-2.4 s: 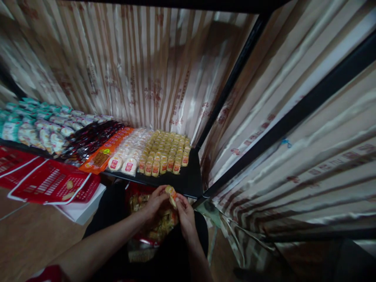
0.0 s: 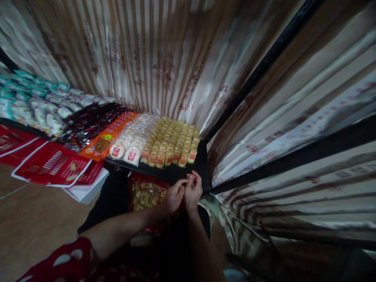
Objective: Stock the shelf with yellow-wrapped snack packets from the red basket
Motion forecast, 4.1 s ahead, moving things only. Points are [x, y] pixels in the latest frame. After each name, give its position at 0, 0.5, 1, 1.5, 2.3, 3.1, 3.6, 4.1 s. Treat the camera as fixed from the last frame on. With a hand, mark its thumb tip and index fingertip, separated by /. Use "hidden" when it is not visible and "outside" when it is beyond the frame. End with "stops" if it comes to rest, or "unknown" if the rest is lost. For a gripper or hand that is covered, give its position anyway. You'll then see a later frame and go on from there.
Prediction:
yellow snack packet with red label: hidden hidden hidden [165, 197] [190, 186] [195, 170] [193, 161] [193, 159]

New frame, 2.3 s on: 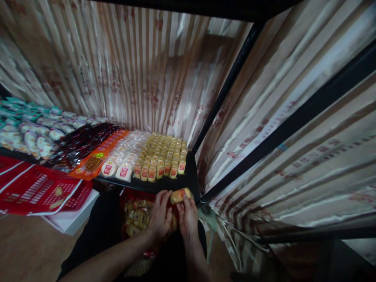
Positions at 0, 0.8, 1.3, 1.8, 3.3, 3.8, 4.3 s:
yellow snack packet with red label: [180, 195] [185, 180] [182, 172] stops
left hand: [170, 209]/[173, 194] [177, 183]/[179, 172] [175, 185]/[181, 176] [175, 186]/[181, 177] unknown
right hand: [184, 195]/[185, 195] [185, 183]/[187, 179] [184, 173]/[187, 169] [184, 173]/[184, 170] unknown

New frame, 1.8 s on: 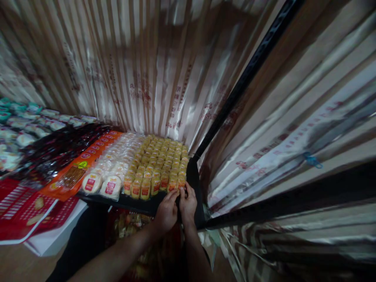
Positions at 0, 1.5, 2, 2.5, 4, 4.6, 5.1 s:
yellow snack packet with red label: hidden hidden hidden [143, 234] [200, 154] [193, 153] [192, 153]

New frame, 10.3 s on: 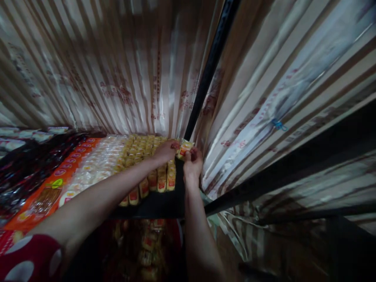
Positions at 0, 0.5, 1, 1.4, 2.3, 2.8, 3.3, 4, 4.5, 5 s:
yellow snack packet with red label: [184, 150] [181, 150] [182, 154] [182, 158] [177, 150] [177, 150] [177, 150] [177, 150] [177, 150] hidden
yellow snack packet with red label: hidden hidden hidden hidden hidden hidden hidden [147, 249] [160, 225] [181, 162]
left hand: [175, 151]/[180, 148] [176, 154]/[180, 154] [179, 156]/[180, 158] [179, 155]/[178, 157] [174, 209]/[181, 209] unknown
right hand: [189, 154]/[192, 149] [185, 152]/[187, 147] [181, 154]/[182, 151] [182, 159]/[180, 155] [188, 183]/[188, 178] [155, 252]/[153, 249] [157, 248]/[156, 245] [150, 245]/[151, 228] [165, 228]/[163, 208] [185, 167]/[187, 160]

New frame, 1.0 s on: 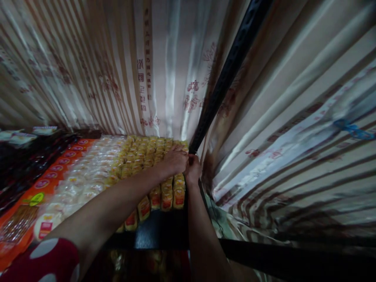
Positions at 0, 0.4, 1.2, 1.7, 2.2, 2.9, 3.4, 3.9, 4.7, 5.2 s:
yellow snack packet with red label: [189, 158] [189, 164] [183, 153] [183, 153] [183, 153] [183, 153] [183, 153] hidden hidden hidden
yellow snack packet with red label: hidden hidden hidden hidden hidden [148, 281] [163, 255] [189, 172] [187, 158] [188, 162]
left hand: [185, 162]/[186, 163] [185, 160]/[184, 163] [181, 248]/[192, 246] unknown
right hand: [188, 159]/[188, 155] [189, 165]/[186, 160] [202, 208]/[199, 196] outside/[153, 276] [158, 277]/[157, 270] outside/[148, 269] outside/[165, 248] [195, 182]/[198, 170] [191, 164]/[191, 158] [189, 165]/[186, 163]

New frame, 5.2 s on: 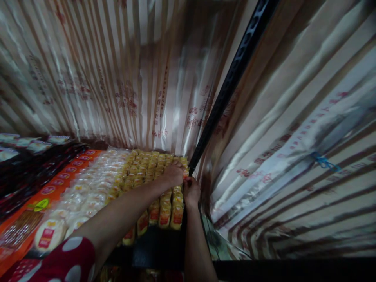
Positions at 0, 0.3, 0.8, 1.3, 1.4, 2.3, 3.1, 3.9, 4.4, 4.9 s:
left hand: [183, 176]/[185, 174] [186, 175]/[187, 169] [168, 257]/[181, 240] [172, 250]/[176, 223] [173, 250]/[176, 224] [176, 246]/[182, 224] outside unknown
right hand: [187, 181]/[185, 180] [188, 182]/[185, 179] [194, 200]/[186, 191] [184, 190]/[181, 182] [185, 190]/[183, 181] unknown

